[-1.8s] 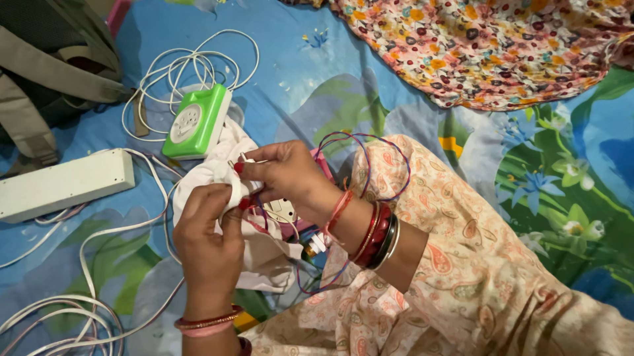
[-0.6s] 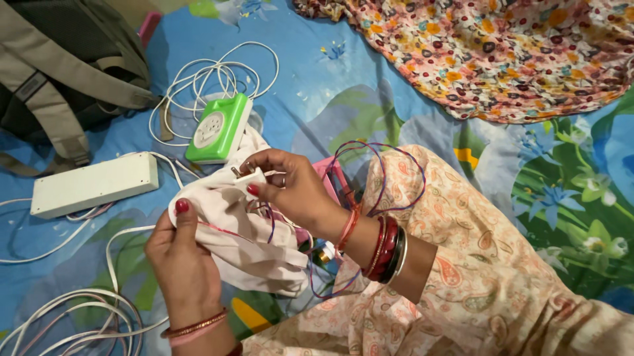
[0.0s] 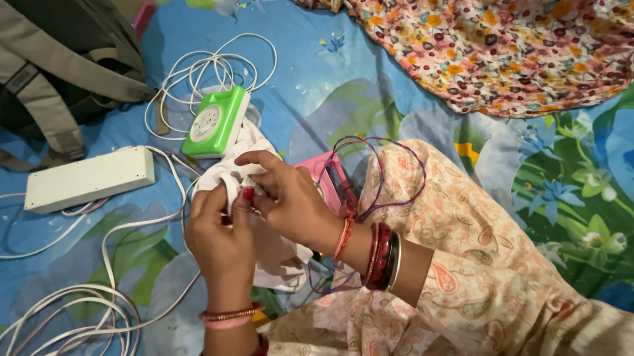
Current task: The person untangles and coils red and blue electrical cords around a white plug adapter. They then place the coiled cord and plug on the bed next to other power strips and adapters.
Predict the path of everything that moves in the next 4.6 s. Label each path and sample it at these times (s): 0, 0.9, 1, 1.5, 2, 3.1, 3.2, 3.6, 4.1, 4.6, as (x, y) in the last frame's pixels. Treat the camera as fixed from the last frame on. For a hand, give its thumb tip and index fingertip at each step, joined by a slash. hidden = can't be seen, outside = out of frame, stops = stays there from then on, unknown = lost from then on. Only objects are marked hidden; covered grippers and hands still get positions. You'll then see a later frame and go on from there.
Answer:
red and blue twisted cord with white plug and bulb holder: (248, 192) (258, 195) (255, 195) (240, 193) (238, 196) (256, 176) (256, 175) (254, 178) (244, 206) (258, 188)
left hand: (246, 192)/(238, 187) (249, 205)/(247, 190) (242, 204)/(238, 185) (219, 198)/(215, 200) (164, 210)/(206, 194) (199, 204)/(189, 195) (243, 213)/(239, 192) (264, 214)/(259, 203) (242, 213)/(242, 209) (185, 221)/(187, 219)
right hand: (253, 199)/(239, 163) (262, 205)/(271, 114) (258, 207)/(256, 115) (240, 199)/(241, 159) (249, 197)/(240, 181) (259, 186)/(256, 152) (255, 184)/(247, 158) (256, 179)/(257, 162) (245, 212)/(237, 195) (261, 172)/(270, 193)

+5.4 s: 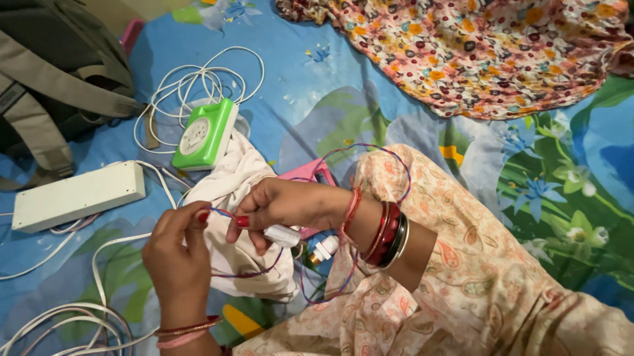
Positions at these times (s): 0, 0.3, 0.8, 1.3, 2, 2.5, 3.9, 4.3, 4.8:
red and blue twisted cord with white plug and bulb holder: (277, 234) (266, 233) (267, 215) (258, 222) (285, 210) (286, 221) (238, 207) (234, 212) (247, 168)
white cloth: (240, 232) (240, 232) (240, 232) (240, 232) (235, 226) (214, 219) (252, 221) (244, 208) (230, 217)
left hand: (200, 212)/(204, 204) (216, 227)/(223, 209) (245, 240)/(249, 231) (248, 250)/(253, 248) (207, 230)/(185, 224) (131, 230)/(146, 220) (193, 228)/(202, 210) (218, 220)/(227, 205) (176, 232)/(179, 223)
right hand: (241, 230)/(233, 242) (241, 204)/(217, 211) (254, 196)/(234, 178) (255, 216)/(230, 197) (273, 181)/(267, 206) (275, 214)/(261, 223) (243, 204)/(251, 225) (240, 213)/(239, 234) (259, 154)/(269, 186)

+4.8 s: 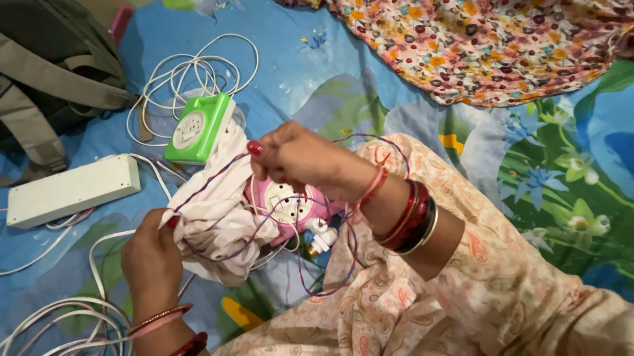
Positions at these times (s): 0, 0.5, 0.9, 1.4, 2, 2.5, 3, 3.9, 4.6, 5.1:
red and blue twisted cord with white plug and bulb holder: (238, 160) (232, 203) (251, 152) (249, 189) (240, 179) (239, 177) (233, 200) (230, 200) (232, 173) (237, 197)
white cloth: (218, 213) (227, 213) (222, 220) (241, 216) (232, 213) (237, 213) (238, 207) (222, 199) (225, 198) (219, 191)
left hand: (166, 226)/(168, 217) (223, 213)/(228, 196) (194, 222)/(196, 215) (238, 200)/(240, 185) (184, 215)/(187, 204) (201, 208)/(201, 202) (235, 208)/(233, 196) (214, 209)/(216, 199) (224, 204)/(223, 193) (226, 204)/(229, 194)
right hand: (248, 147)/(260, 179) (244, 201)/(240, 218) (266, 134)/(273, 157) (248, 193)/(255, 200) (256, 175)/(268, 183) (252, 172)/(254, 185) (236, 201)/(254, 205) (232, 197)/(243, 205) (235, 190)/(246, 174) (258, 196)/(251, 197)

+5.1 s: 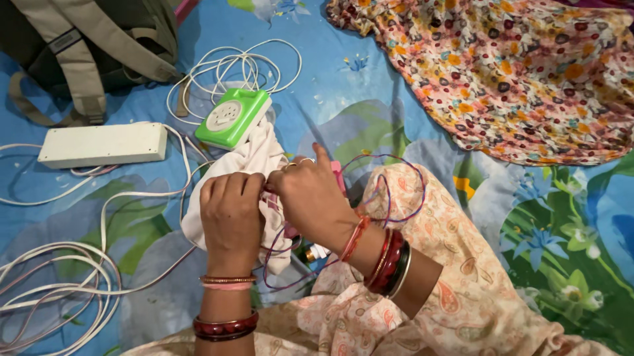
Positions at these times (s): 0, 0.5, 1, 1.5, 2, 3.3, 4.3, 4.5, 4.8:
red and blue twisted cord with white plug and bulb holder: (266, 188) (261, 174) (266, 194) (249, 172) (263, 190) (246, 185) (252, 175) (250, 172) (279, 182)
white cloth: (253, 178) (240, 203) (239, 183) (236, 204) (242, 185) (264, 204) (267, 202) (263, 206) (247, 207)
left hand: (256, 192)/(262, 183) (196, 189)/(201, 182) (254, 190)/(257, 185) (198, 194)/(203, 184) (246, 191)/(251, 179) (218, 190)/(223, 182) (233, 184)/(236, 174) (227, 187)/(230, 181) (210, 198)/(210, 189)
right hand: (286, 192)/(278, 191) (288, 171)/(284, 185) (276, 185)/(272, 190) (273, 170)/(266, 188) (268, 195)/(279, 199) (264, 185)/(263, 197) (268, 184)/(269, 200) (260, 166)/(265, 197) (302, 108)/(295, 148)

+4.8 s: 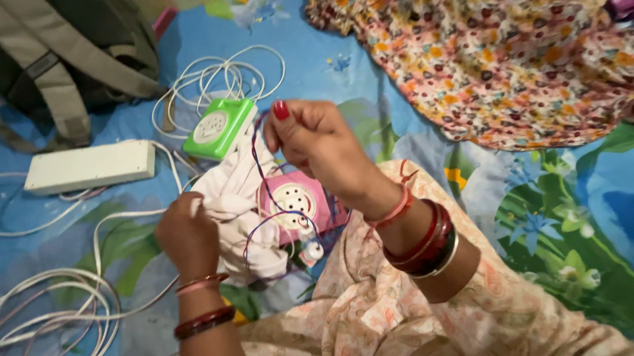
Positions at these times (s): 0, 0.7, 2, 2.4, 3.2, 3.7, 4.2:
red and blue twisted cord with white plug and bulb holder: (266, 186) (279, 176) (234, 188) (266, 202) (230, 191) (244, 150) (278, 124)
left hand: (200, 207)/(199, 198) (256, 197)/(265, 195) (171, 203)/(173, 199) (185, 203)/(193, 199) (125, 206)/(130, 208) (196, 196)/(211, 215) (202, 196)/(209, 201)
right hand: (282, 110)/(279, 151) (318, 97)/(288, 114) (258, 121)/(212, 138) (248, 127)/(254, 185) (263, 133)/(248, 155) (309, 94)/(285, 107) (340, 85)/(319, 94)

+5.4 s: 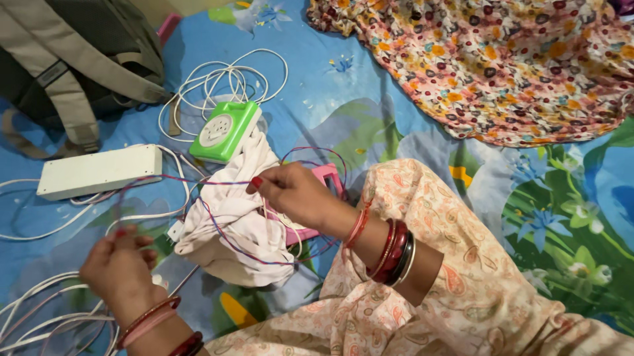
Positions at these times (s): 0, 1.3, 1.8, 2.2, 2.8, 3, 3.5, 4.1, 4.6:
red and blue twisted cord with white plug and bulb holder: (213, 188) (208, 198) (210, 207) (262, 233) (278, 215) (263, 222) (280, 241) (278, 211) (270, 208)
left hand: (130, 232)/(137, 227) (152, 206)/(166, 212) (128, 202)/(145, 210) (172, 205)/(181, 207) (258, 234)/(264, 222) (242, 234)/(250, 227) (214, 203)/(213, 199) (262, 218)/(272, 214) (259, 227)/(267, 224)
right hand: (257, 183)/(250, 194) (235, 209)/(226, 203) (242, 216)/(236, 226) (249, 203)/(227, 198) (264, 200)/(241, 168) (262, 219)/(232, 200) (250, 225)/(228, 239) (265, 177)/(235, 166) (275, 198)/(247, 170)

